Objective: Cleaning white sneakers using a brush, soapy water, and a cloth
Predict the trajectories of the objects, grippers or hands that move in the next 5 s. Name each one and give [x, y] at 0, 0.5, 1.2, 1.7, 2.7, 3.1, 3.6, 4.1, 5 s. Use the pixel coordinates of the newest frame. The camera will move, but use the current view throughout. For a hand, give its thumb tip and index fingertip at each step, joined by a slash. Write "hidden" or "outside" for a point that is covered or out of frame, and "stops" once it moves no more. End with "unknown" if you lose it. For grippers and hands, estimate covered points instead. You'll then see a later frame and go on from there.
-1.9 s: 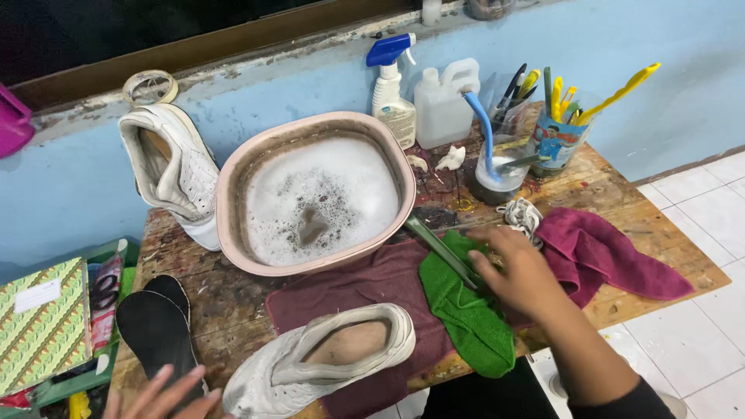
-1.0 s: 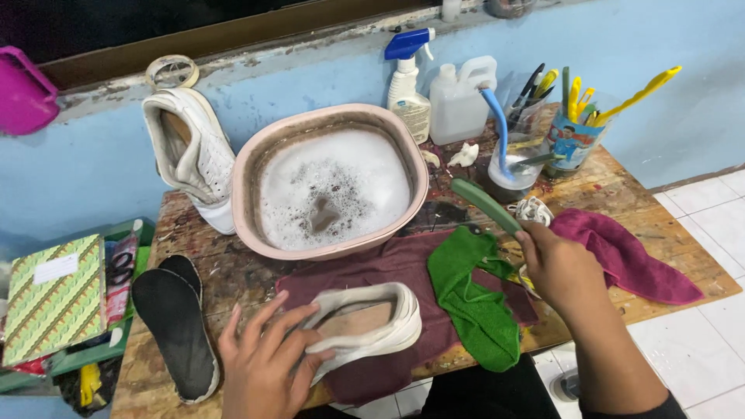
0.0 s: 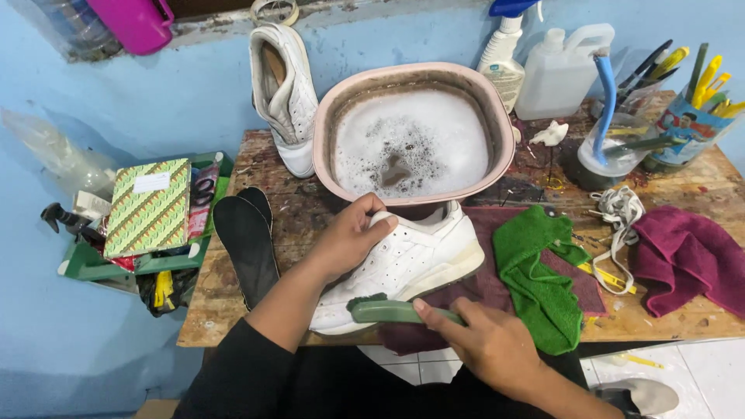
white sneaker: [398, 268] [397, 270] [399, 271] [411, 285] [425, 238] [418, 241] [401, 271] [395, 260] [392, 256]
green long-handled brush: [419, 313] [479, 276] [514, 245] [559, 255] [509, 294] [524, 315] [510, 207] [491, 143] [578, 249]
left hand: [395, 219]/[383, 224] [395, 218]/[384, 223] [394, 220]/[383, 226] [392, 241]/[379, 243] [352, 228]/[345, 239] [356, 269]/[341, 278] [398, 333]/[402, 290] [411, 267]/[412, 254] [406, 262]/[412, 255]
right hand: [444, 329]/[418, 306] [491, 293]/[481, 269] [521, 265]/[518, 234] [575, 270]/[565, 244] [481, 369]/[488, 276] [473, 373]/[497, 286] [496, 261]/[467, 234] [487, 161]/[494, 137] [582, 270]/[592, 249]

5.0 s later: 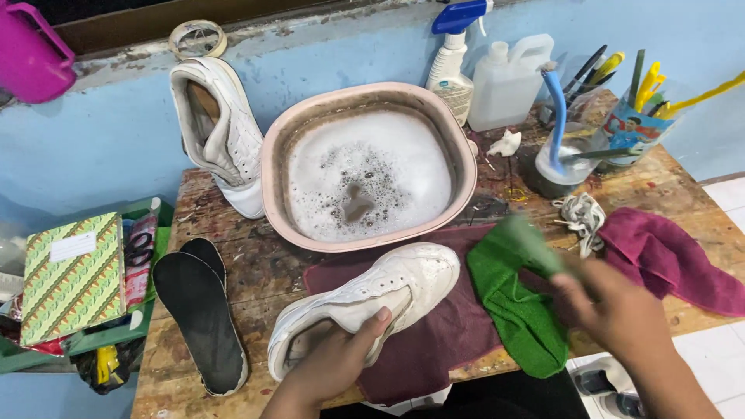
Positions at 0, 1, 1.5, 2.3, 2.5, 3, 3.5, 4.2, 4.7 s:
white sneaker: [367, 303] [369, 309] [367, 313] [370, 317] [367, 319] [373, 305] [370, 297] stops
green long-handled brush: [553, 265] [504, 267] [467, 294] [466, 293] [466, 323] [463, 329] [491, 282] [463, 308] [464, 303]
left hand: [383, 312]/[387, 294] [386, 327]/[379, 315] [390, 332]/[385, 307] [394, 344]/[400, 326] [392, 340]/[404, 330] [391, 297]/[393, 306] [365, 268]/[368, 276] [377, 269]/[379, 279] [371, 246]/[392, 273]
right hand: [560, 286]/[565, 261] [520, 298]/[503, 261] [490, 328]/[466, 288] [492, 317]/[464, 286] [491, 342]/[465, 323] [485, 350]/[463, 338] [514, 306]/[484, 285] [487, 328]/[466, 318] [484, 317]/[462, 309]

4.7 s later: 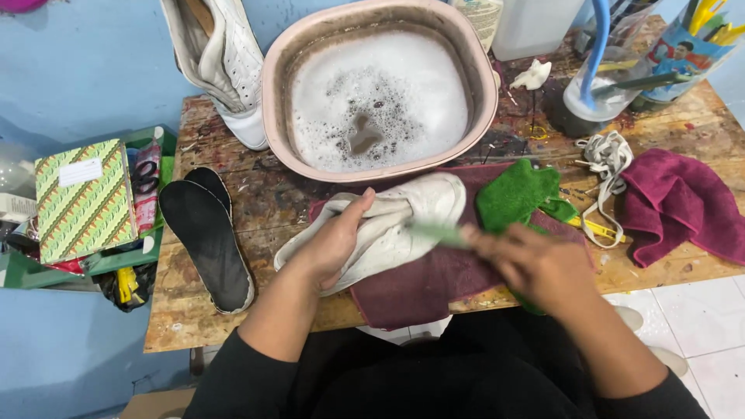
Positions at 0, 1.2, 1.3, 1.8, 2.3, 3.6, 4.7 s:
green long-handled brush: [471, 241] [528, 221] [519, 232] [540, 166] [407, 81] [410, 107] [730, 43]
left hand: [378, 177]/[399, 209] [378, 182]/[394, 204] [380, 185]/[397, 210] [372, 196]/[406, 213] [371, 197]/[394, 218] [386, 198]/[393, 221] [374, 201]/[387, 209]
right hand: [490, 255]/[469, 247] [555, 219]/[512, 204] [542, 236]/[503, 221] [544, 172]/[530, 139] [404, 94]/[394, 98] [421, 97]/[421, 97] outside

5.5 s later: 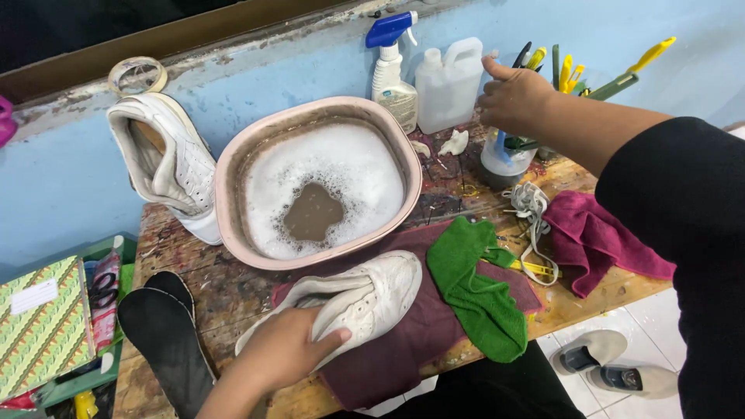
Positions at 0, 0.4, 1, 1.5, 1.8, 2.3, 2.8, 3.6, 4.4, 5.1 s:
white sneaker: [343, 305] [355, 338] [349, 291] [348, 291] [340, 296] [370, 322] [386, 299] [384, 304] [378, 299] [376, 294]
blue scrub brush: [501, 134] [510, 100] [453, 186] [400, 266] [399, 220] [500, 217] [438, 311] [466, 252] [457, 262] [407, 339]
left hand: [347, 331]/[331, 321] [321, 339]/[322, 311] [304, 294]/[306, 274] [299, 292]/[292, 279] [316, 363]/[266, 310] [344, 415]/[326, 307] [338, 323]/[354, 287] [328, 322]/[350, 286] [326, 318]/[348, 283] [323, 315]/[345, 285]
right hand: [512, 122]/[496, 118] [525, 92]/[524, 94] unknown

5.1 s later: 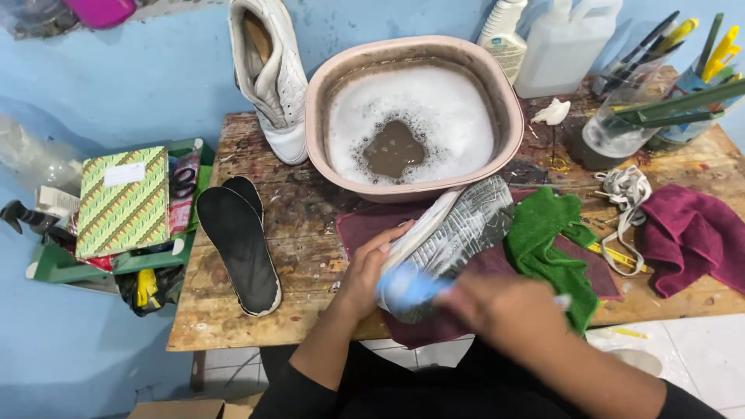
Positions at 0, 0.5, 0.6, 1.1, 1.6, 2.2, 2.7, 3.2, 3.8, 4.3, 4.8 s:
white sneaker: [442, 242] [444, 244] [443, 244] [439, 250] [443, 247] [443, 246] [439, 253] [436, 252] [443, 250] [453, 259] [461, 262]
blue scrub brush: [463, 292] [469, 303] [523, 259] [500, 266] [470, 290] [483, 277] [507, 262] [528, 237] [545, 219] [518, 275] [569, 226]
left hand: [387, 250]/[410, 228] [386, 248]/[409, 227] [386, 247]/[409, 226] [387, 248]/[411, 226] [384, 249]/[411, 227] [385, 249]/[411, 228] [385, 246]/[411, 227] [387, 246]/[408, 226] [397, 251]/[412, 228] [418, 285]/[423, 242] [431, 294]/[432, 246]
right hand: [446, 301]/[478, 300] [460, 302]/[490, 302] [496, 275]/[516, 269] [493, 271]/[513, 269] [463, 289]/[484, 290] [474, 278]/[499, 275] [487, 271]/[512, 274] [516, 247]/[533, 244] [525, 221]/[542, 235] [514, 265]/[524, 259] [547, 236]/[570, 248]

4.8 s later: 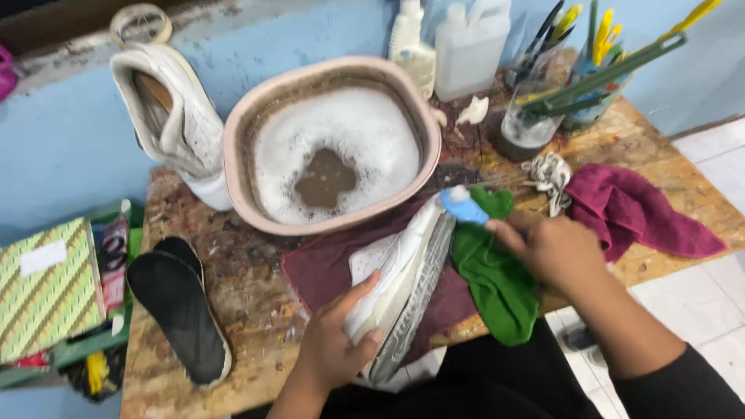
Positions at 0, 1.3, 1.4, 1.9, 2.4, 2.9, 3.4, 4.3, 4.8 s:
white sneaker: [403, 289] [382, 277] [380, 279] [377, 276] [381, 284] [383, 289] [383, 295] [381, 293] [387, 290]
blue scrub brush: [503, 228] [450, 186] [404, 167] [440, 135] [488, 217] [461, 257] [503, 235] [479, 235] [479, 250]
left hand: [377, 330]/[374, 277] [320, 283]/[349, 264] [318, 288]/[347, 264] [316, 285]/[343, 265] [329, 293]/[352, 268] [337, 293]/[358, 266] [337, 297]/[359, 268] [337, 292]/[359, 267] [332, 291]/[358, 268]
right hand: [484, 242]/[509, 248] [440, 200]/[458, 186] [389, 180]/[403, 165] [407, 155]/[429, 135] [466, 232]/[480, 227] [447, 252]/[461, 247] [482, 239]/[494, 241] [460, 231]/[469, 232] [456, 250]/[471, 258]

